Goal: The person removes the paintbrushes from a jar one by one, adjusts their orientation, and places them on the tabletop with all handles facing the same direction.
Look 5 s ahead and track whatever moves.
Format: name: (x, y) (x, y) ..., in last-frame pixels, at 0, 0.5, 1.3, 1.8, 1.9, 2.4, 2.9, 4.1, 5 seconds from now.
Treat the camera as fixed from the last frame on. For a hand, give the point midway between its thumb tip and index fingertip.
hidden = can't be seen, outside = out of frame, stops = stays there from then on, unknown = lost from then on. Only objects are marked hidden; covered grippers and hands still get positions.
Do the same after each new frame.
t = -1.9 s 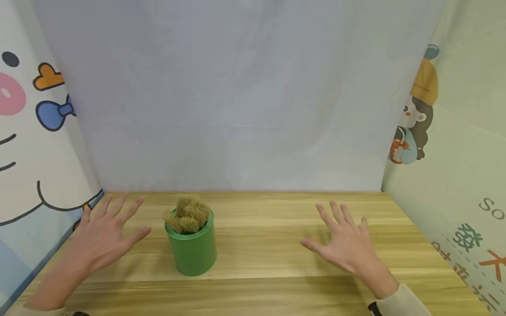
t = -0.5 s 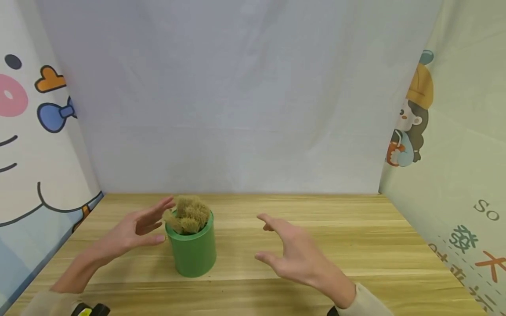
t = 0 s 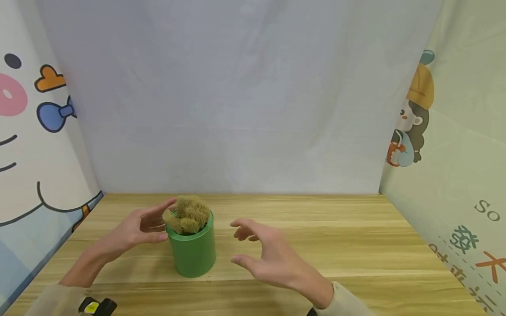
narrow orange-handled paintbrush: (190, 226) (190, 226) (190, 226) (189, 219) (190, 219) (189, 222) (197, 214) (229, 182) (248, 224)
right hand: (229, 238) (203, 233) (191, 221) (193, 212) (193, 213) (192, 216) (196, 203) (232, 151) (245, 193)

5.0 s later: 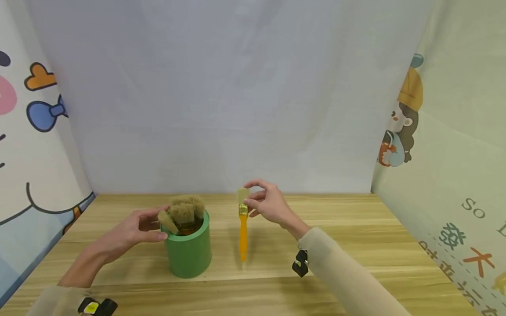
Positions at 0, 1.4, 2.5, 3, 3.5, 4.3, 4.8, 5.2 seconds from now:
narrow orange-handled paintbrush: (244, 224) (235, 247) (237, 248) stops
right hand: (241, 193) (234, 215) (234, 221) (235, 221) (242, 213) (230, 220) (210, 222) (197, 218)

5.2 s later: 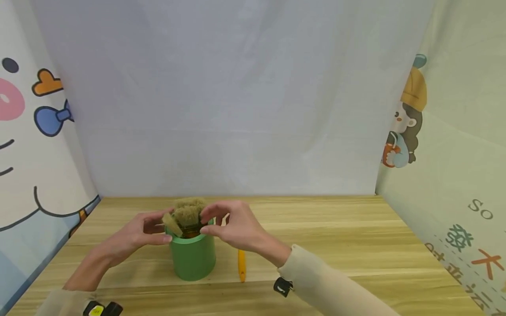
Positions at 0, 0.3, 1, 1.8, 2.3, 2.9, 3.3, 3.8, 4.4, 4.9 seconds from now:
medium orange-handled paintbrush: (186, 216) (186, 216) (185, 218) (185, 217) (186, 216) (198, 211) (200, 195) (214, 185) (233, 196) (249, 210)
right hand: (201, 220) (198, 216) (190, 215) (190, 213) (191, 208) (196, 188) (202, 170) (216, 158) (235, 169) (250, 181)

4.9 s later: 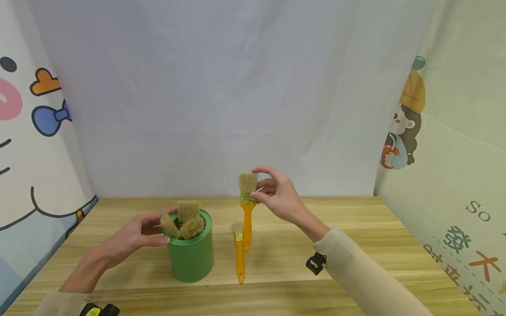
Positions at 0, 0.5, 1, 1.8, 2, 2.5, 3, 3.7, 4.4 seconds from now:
medium orange-handled paintbrush: (247, 211) (257, 228) (258, 239) (261, 249) stops
right hand: (249, 182) (257, 197) (257, 209) (260, 219) stops

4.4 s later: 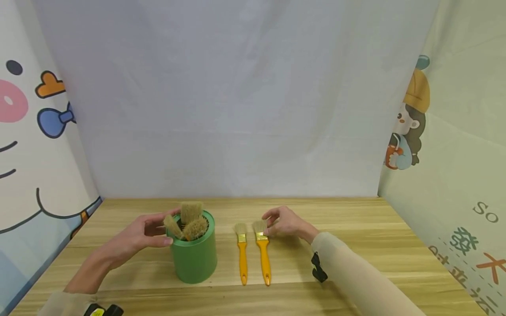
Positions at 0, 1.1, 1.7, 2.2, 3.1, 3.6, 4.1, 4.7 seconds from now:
right hand: (260, 223) (262, 218) (254, 222) (237, 227) (201, 223) (198, 223) (198, 215) (194, 213)

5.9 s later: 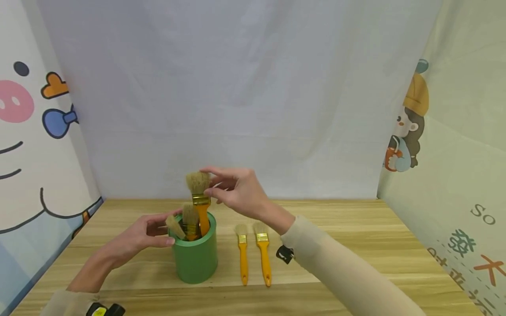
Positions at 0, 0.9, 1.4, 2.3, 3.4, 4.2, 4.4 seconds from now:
wide orange-handled paintbrush: (202, 205) (205, 186) (216, 182) (249, 210) (279, 235) (284, 246) (284, 248)
right hand: (203, 181) (208, 159) (220, 156) (250, 182) (276, 203) (281, 213) (281, 215)

